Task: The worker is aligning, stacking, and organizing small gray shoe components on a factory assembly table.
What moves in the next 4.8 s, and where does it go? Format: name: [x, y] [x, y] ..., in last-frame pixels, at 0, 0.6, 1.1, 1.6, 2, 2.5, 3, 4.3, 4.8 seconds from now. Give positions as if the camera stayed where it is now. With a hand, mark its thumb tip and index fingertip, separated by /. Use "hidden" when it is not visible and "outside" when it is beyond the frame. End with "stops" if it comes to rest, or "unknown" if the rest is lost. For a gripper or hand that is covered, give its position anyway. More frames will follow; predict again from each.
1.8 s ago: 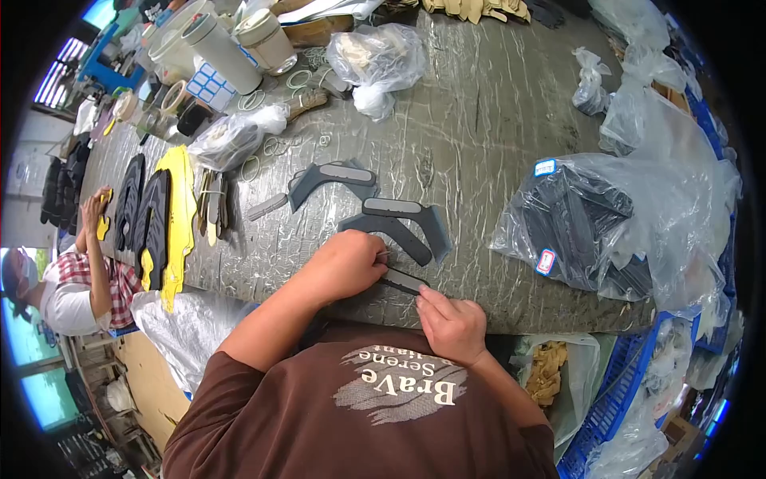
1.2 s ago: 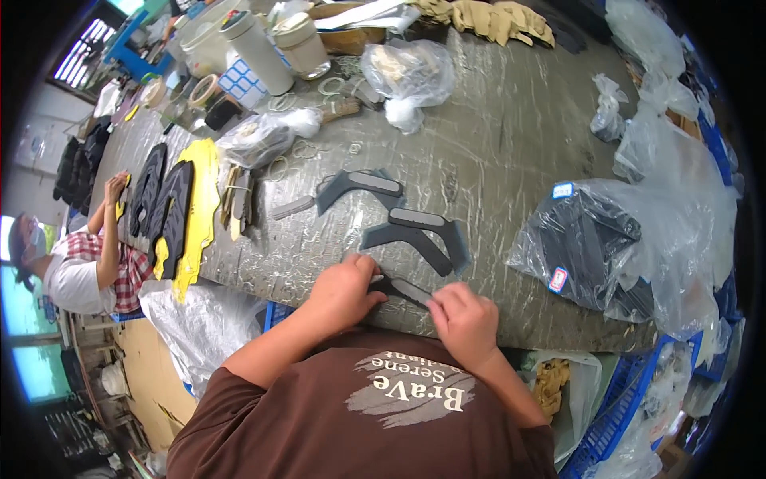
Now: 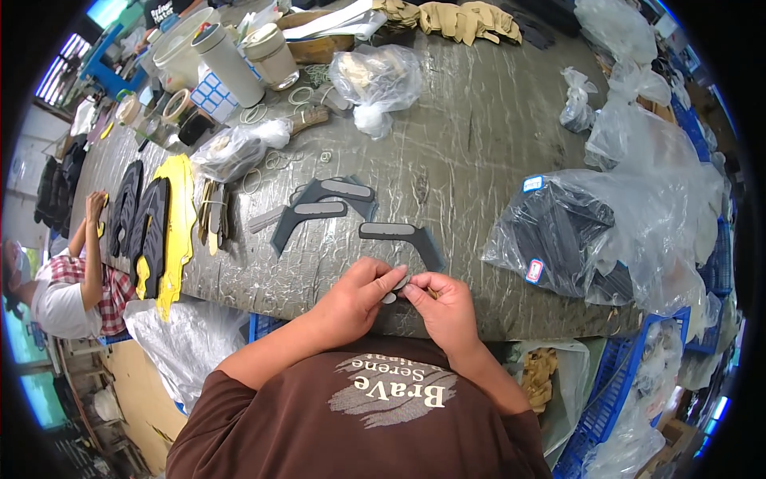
black angled shoe piece: hidden hidden hidden [399, 290] [373, 294] [377, 293] [375, 292] [365, 268] [358, 259]
gray adhesive strip: [396, 289] [397, 291] [397, 284] [388, 302] [385, 285] [389, 292] [388, 291] [381, 266] [375, 254]
left hand: [377, 297]/[405, 272] [377, 298]/[402, 270] [386, 294]/[408, 277] [383, 309]/[393, 304] [359, 281]/[354, 285] [366, 286]/[359, 282] [363, 285]/[358, 282] [346, 278]/[337, 267] [272, 243]/[252, 223]
right hand: [405, 287]/[400, 289] [404, 288]/[401, 291] [404, 290]/[403, 294] [432, 294]/[428, 292] [419, 314]/[420, 308] [419, 320]/[413, 307] [417, 318]/[414, 310] [550, 385]/[552, 385] [383, 269]/[386, 250]

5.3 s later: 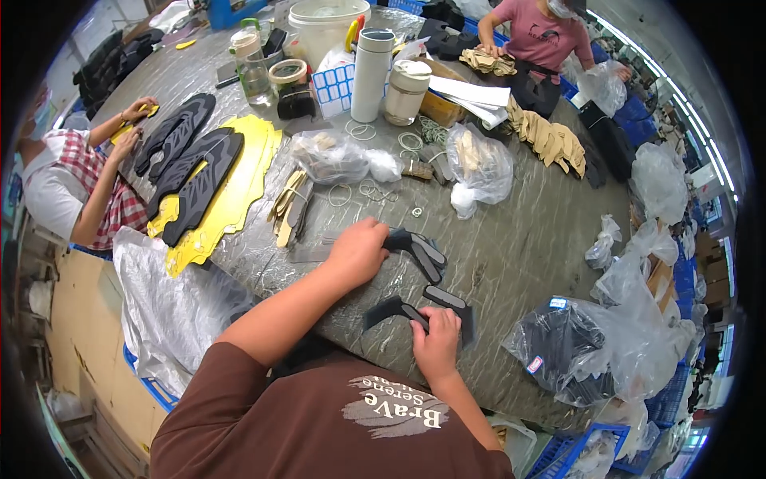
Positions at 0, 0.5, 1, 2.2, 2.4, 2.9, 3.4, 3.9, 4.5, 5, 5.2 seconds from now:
black angled shoe piece with gray strip: [395, 239] [392, 306] hidden hidden hidden hidden hidden hidden hidden hidden hidden
black angled shoe piece: [395, 308] [404, 331] [400, 344] hidden hidden hidden hidden hidden hidden hidden hidden
black angled shoe piece with gray strip: [429, 267] [429, 267] [429, 267] [451, 263] [452, 293] hidden hidden hidden hidden hidden hidden
stack of black and gray shoe pieces: hidden hidden hidden [438, 335] [415, 345] [432, 338] [448, 317] [442, 328] [440, 322] [449, 339] [447, 332]
left hand: [384, 259]/[382, 242] [375, 288]/[380, 281] [434, 307]/[440, 291] [408, 278]/[406, 263] [413, 303]/[415, 287] [426, 338]/[445, 324] [399, 278]/[412, 276] [422, 332]/[443, 308] [416, 338]/[429, 324] [425, 357]/[442, 352] [422, 328]/[433, 320]
right hand: [412, 325]/[421, 316] [418, 338]/[425, 333] [420, 357]/[418, 338] [456, 349]/[455, 339] [432, 354]/[430, 346] [445, 347]/[435, 316] [459, 339]/[463, 330] [440, 344]/[455, 326] [452, 338]/[458, 324] [447, 339]/[456, 327] [442, 350]/[454, 328]

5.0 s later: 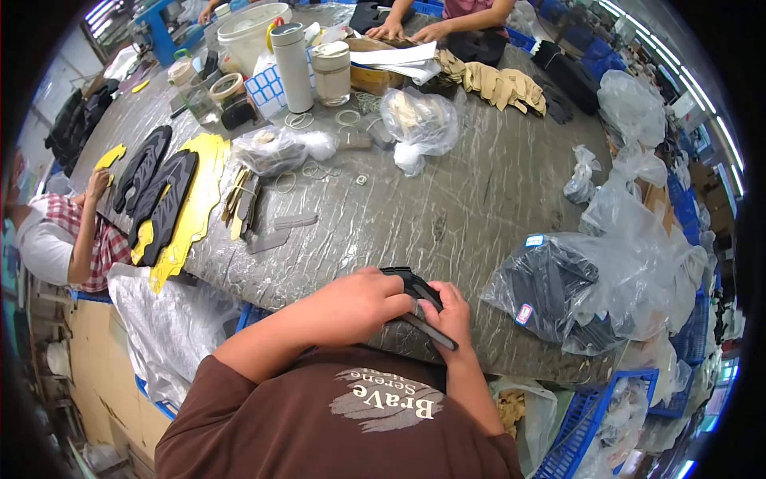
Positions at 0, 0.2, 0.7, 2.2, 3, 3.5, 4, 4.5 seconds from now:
stack of black and gray shoe pieces: [419, 299] [417, 293] [413, 307] [466, 241] [425, 304] [400, 272] [417, 300] [356, 252]
thin rubber band: hidden hidden hidden [385, 259] [411, 276] hidden hidden hidden
left hand: [388, 321]/[405, 312] [386, 293]/[397, 282] [406, 323]/[420, 280] [380, 260]/[384, 254] [397, 275]/[398, 272] [406, 310]/[419, 302] [395, 309]/[403, 283] [343, 244]/[341, 234]
right hand: [424, 303]/[429, 287] [420, 314]/[426, 288] [418, 318]/[420, 298] [457, 275]/[454, 251] [431, 312]/[416, 292] [420, 284]/[423, 262] [417, 309]/[424, 286] [577, 342]/[589, 345]

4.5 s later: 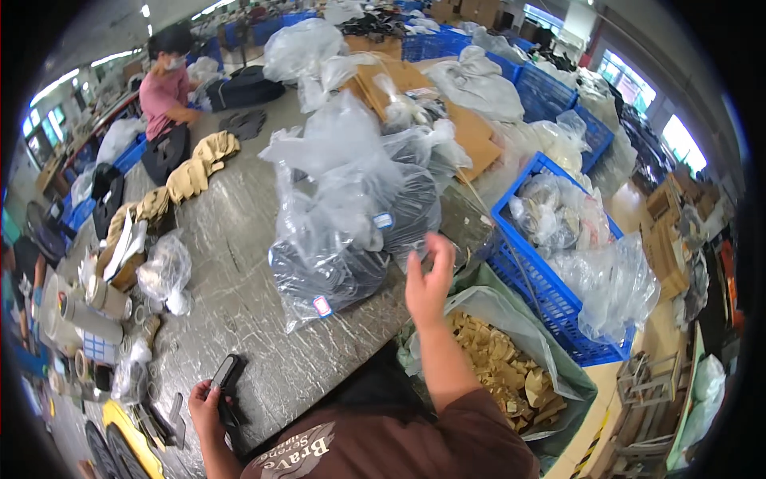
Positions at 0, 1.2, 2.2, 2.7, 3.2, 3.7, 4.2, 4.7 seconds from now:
stack of black and gray shoe pieces: [226, 383] [257, 373] [188, 364] [222, 353] [233, 335] [244, 319] hidden hidden
small clear plastic bag: hidden [261, 333] [257, 336] [213, 335] [182, 342] [191, 342] [190, 363] [139, 376]
left hand: [213, 388]/[208, 383] [241, 384]/[240, 345] [172, 371]/[179, 357] [221, 367]/[219, 351] [191, 327]/[208, 312] [207, 318]/[218, 311] [223, 318]/[230, 311] [187, 377]/[134, 362]
right hand: [402, 257]/[415, 243] [298, 320]/[291, 300] [247, 389]/[231, 359] [223, 329]/[206, 315] [202, 427]/[176, 409] [200, 403]/[177, 383] [220, 428]/[213, 428] [183, 354]/[169, 349]

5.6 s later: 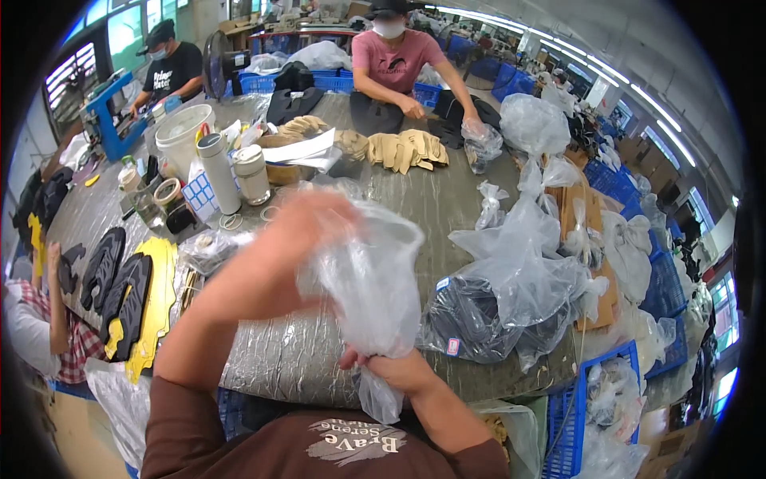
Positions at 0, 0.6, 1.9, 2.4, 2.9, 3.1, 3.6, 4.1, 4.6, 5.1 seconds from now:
small bunch of gray strips: hidden hidden hidden hidden [243, 308] [243, 309] [246, 314] [257, 338] [276, 313] [214, 200]
flat gray strips: [216, 333] [216, 333] [216, 333] [216, 333] hidden hidden hidden [241, 324] [272, 316] hidden
small clear plastic bag: [373, 287] [359, 318] [362, 348] [426, 238] [470, 214] stops
left hand: [326, 293]/[351, 233] [309, 338]/[306, 315] [345, 312]/[353, 283] [277, 303]/[277, 300] [246, 318]/[244, 312] [259, 317]/[256, 308] [233, 319]/[232, 308] [239, 340]/[236, 336] [282, 318]/[282, 314] [224, 218]/[223, 219]
right hand: [360, 374]/[346, 368] [372, 304]/[378, 291] [372, 308]/[373, 291] [437, 244]/[435, 231] [279, 317]/[274, 300] [265, 310]/[260, 292] [277, 315]/[270, 309] [290, 340]/[280, 336] [295, 321]/[293, 312] [308, 312]/[307, 300]

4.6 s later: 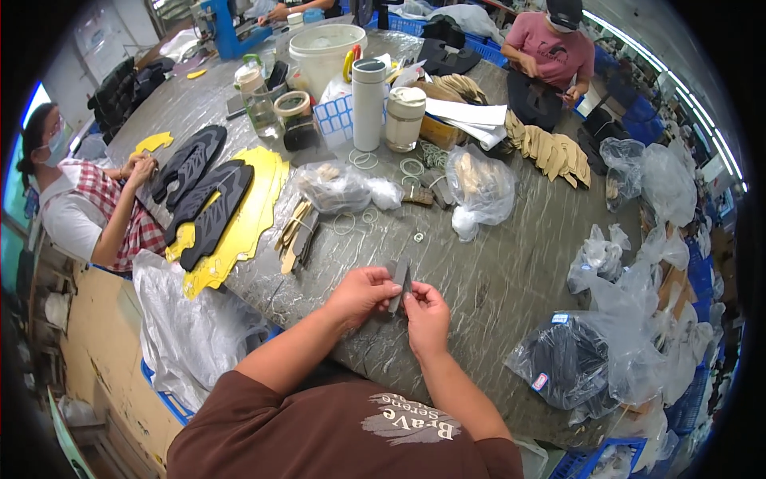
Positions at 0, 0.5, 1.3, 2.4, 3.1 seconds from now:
small bunch of gray strips: [405, 289] [357, 138] hidden hidden hidden
labeled clear bag of black shoe pieces: [565, 359] [565, 359] [565, 359] [546, 338] [508, 315]
left hand: [397, 288]/[397, 283] [361, 156]/[358, 157] [301, 128]/[298, 131] [492, 322]/[497, 293] [433, 347]/[438, 331]
right hand: [406, 294]/[407, 283] [419, 288]/[422, 274] [396, 285]/[395, 277] [512, 374]/[544, 351] [499, 392]/[523, 371]

